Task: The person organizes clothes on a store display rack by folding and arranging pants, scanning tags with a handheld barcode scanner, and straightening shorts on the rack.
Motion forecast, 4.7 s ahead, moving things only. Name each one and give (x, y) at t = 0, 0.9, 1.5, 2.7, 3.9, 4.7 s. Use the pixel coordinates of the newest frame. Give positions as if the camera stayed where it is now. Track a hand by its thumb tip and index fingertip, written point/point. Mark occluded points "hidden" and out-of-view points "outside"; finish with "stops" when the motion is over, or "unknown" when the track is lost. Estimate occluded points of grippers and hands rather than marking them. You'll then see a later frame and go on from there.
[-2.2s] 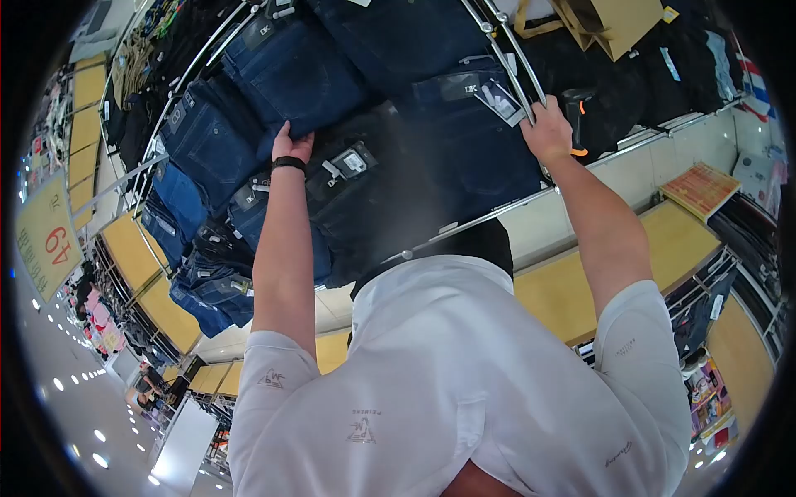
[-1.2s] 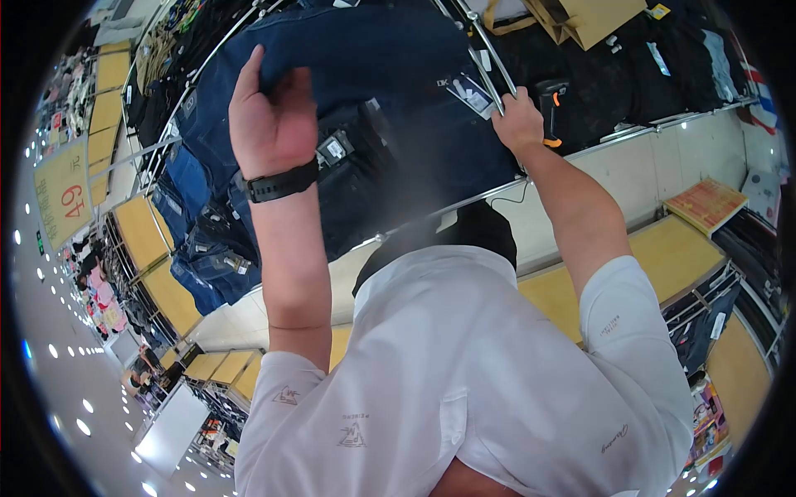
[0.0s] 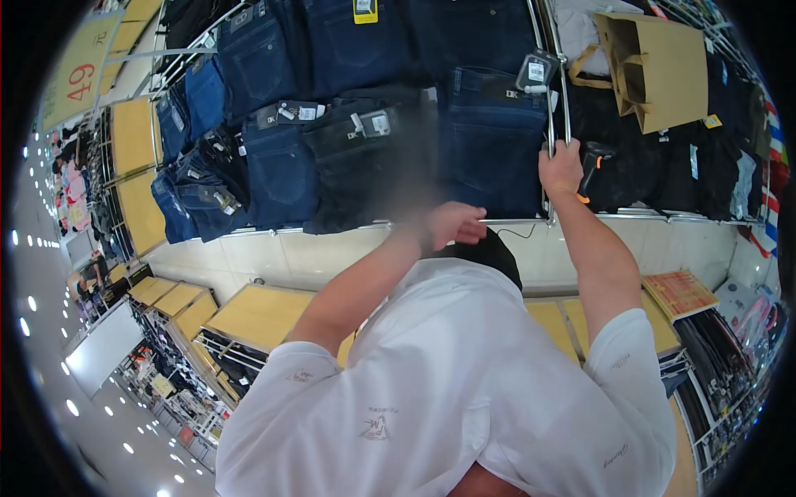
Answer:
folded dark blue jeans with yellow tag: (359, 45) (359, 20) (259, 5) (492, 149) (494, 147) (489, 150)
left hand: (474, 205)/(479, 212) (370, 60)/(366, 46) outside (451, 167)/(433, 145) (455, 190)/(439, 160) (414, 222)/(414, 213)
right hand: (546, 150)/(554, 150) (547, 148)/(555, 148) (548, 150)/(556, 146) (547, 152)/(555, 149) (549, 146)/(559, 144) (527, 151)/(527, 136)

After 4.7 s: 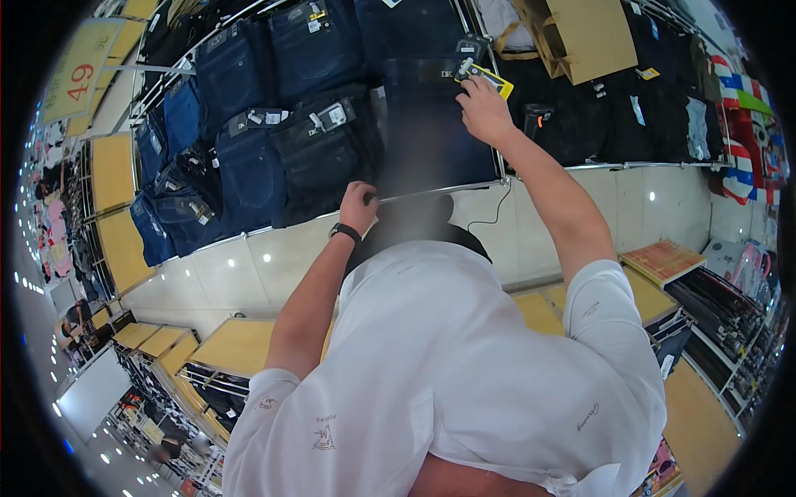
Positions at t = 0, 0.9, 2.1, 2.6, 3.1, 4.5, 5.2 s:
folded black jeans: (330, 154) (330, 154) (309, 147) (245, 38) (306, 45) (314, 40) (311, 41)
left hand: (374, 199)/(373, 191) (338, 218)/(325, 191) (270, 177)/(274, 165) (187, 38)/(192, 21) (276, 105)/(280, 95) (323, 62)/(317, 53) (335, 82)/(327, 52)
right hand: (465, 113)/(463, 100) (437, 168)/(439, 149) (333, 162)/(340, 153) outside (347, 69)/(346, 62) (413, 127)/(419, 136) (414, 126)/(420, 135)

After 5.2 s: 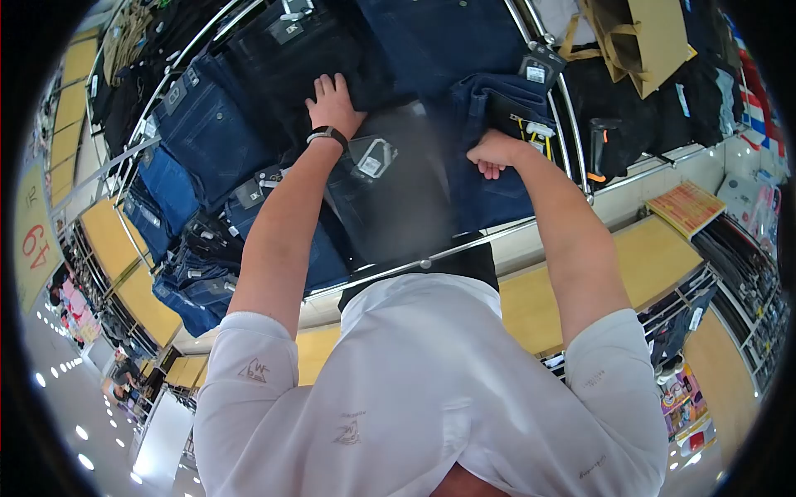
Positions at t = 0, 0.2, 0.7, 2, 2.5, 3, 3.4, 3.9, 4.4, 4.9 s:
left hand: (357, 110)/(334, 72) (341, 96)/(328, 80) (345, 94)/(329, 75) (340, 89)/(328, 75) (368, 112)/(338, 71) (370, 111)/(343, 72) (392, 82)/(363, 54) (378, 75)/(358, 52) (365, 54)/(342, 27) (315, 89)/(290, 67)

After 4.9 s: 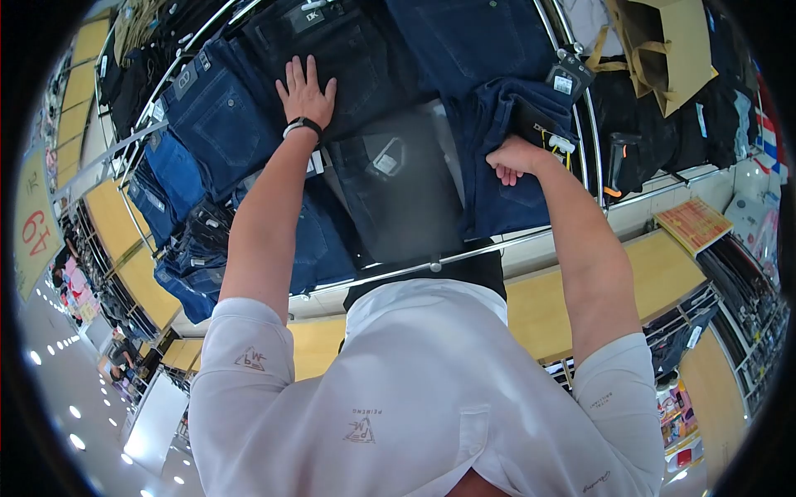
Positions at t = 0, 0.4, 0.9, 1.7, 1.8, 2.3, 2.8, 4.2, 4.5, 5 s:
left hand: (333, 80)/(308, 56) (315, 59)/(292, 35) (301, 52)/(280, 31) (386, 59)/(365, 30) (391, 63)/(371, 33) (411, 68)/(390, 38) unknown

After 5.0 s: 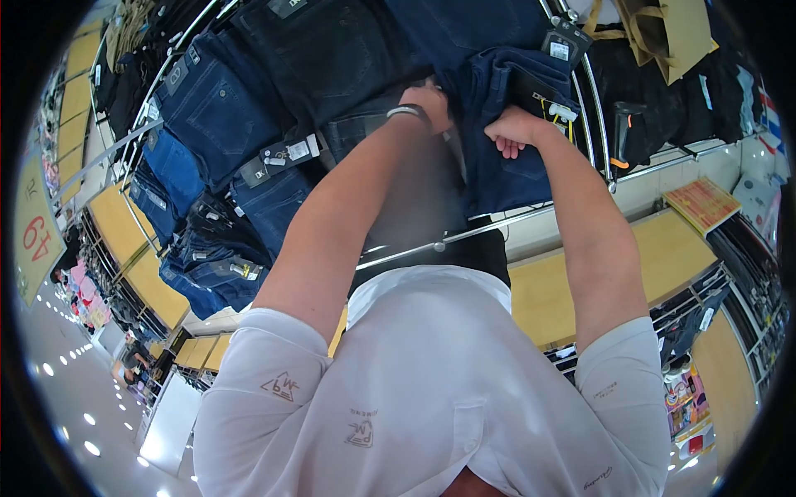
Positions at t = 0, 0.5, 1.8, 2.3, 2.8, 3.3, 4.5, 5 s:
left hand: (441, 112)/(438, 97) (443, 102)/(437, 92) (442, 99)/(426, 86) (435, 109)/(424, 81) unknown

